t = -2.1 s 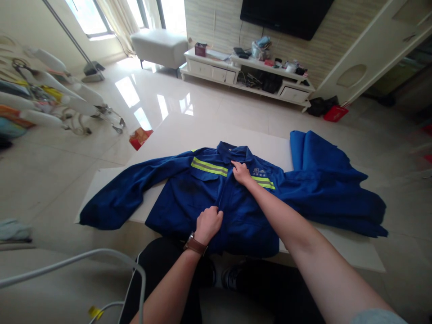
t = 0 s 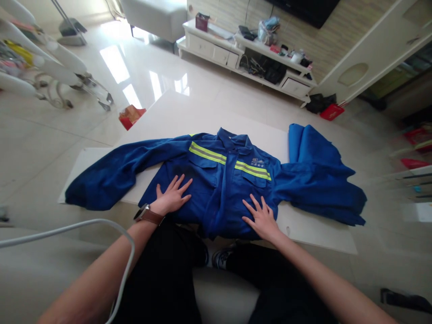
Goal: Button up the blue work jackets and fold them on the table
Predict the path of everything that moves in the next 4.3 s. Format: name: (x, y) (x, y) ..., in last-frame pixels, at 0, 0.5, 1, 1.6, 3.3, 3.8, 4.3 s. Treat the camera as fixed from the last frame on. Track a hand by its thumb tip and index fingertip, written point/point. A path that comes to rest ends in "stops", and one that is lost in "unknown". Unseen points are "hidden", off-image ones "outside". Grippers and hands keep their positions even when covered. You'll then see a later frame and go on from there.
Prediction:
blue work jacket with yellow stripes: (217, 187) (221, 169) (234, 170) (245, 177) (245, 171) stops
left hand: (190, 194)/(192, 181) (198, 153)/(197, 144) (204, 204)/(204, 201) (234, 215)/(229, 219) (238, 208)/(229, 215) (239, 204)/(231, 211) (241, 210)/(233, 212)
right hand: (243, 218)/(242, 202) (248, 162)/(247, 150) (252, 216)/(255, 219) (255, 216)/(256, 219) unknown

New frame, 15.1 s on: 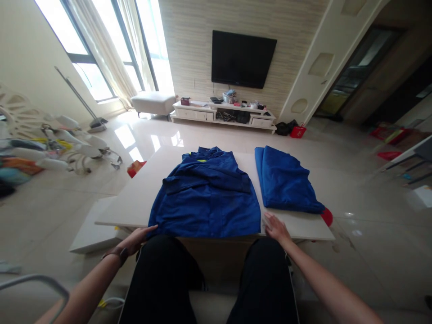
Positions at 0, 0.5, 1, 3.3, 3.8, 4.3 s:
blue work jacket with yellow stripes: (208, 193) (204, 190) (203, 217) (201, 202) (231, 209) (334, 140)
left hand: (160, 226)/(156, 228) (145, 199)/(145, 196) (118, 187)/(121, 181) unknown
right hand: (269, 226)/(262, 215) (269, 217)/(262, 213) (277, 208)/(277, 213) (256, 228)/(248, 219) (328, 219)/(315, 207) (406, 168)/(403, 152)

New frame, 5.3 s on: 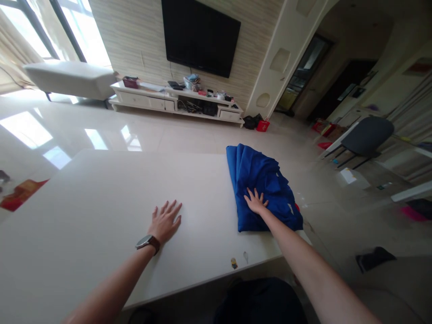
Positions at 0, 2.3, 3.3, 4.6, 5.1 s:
blue work jacket with yellow stripes: (267, 187) (284, 207) (284, 207) (280, 194) (241, 221)
stack of folded blue jackets: (238, 191) (238, 191) (238, 191) (238, 191) (213, 182)
left hand: (180, 217)/(183, 205) outside unknown
right hand: (245, 196)/(248, 189) outside/(266, 321) outside/(268, 323) outside outside/(271, 322)

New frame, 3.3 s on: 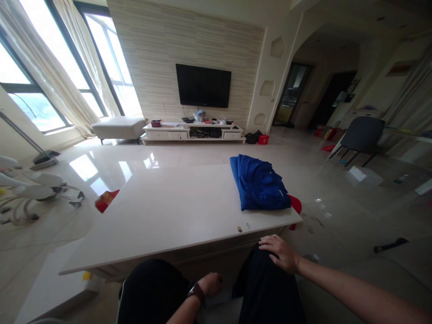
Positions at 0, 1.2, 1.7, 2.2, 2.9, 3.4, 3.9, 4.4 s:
blue work jacket with yellow stripes: (263, 182) (263, 178) (237, 194) (202, 214) (185, 216) (171, 207) (149, 206) (141, 207)
stack of folded blue jackets: (237, 178) (237, 178) (220, 175) (203, 172) (188, 173) (175, 170) (157, 169) (150, 170)

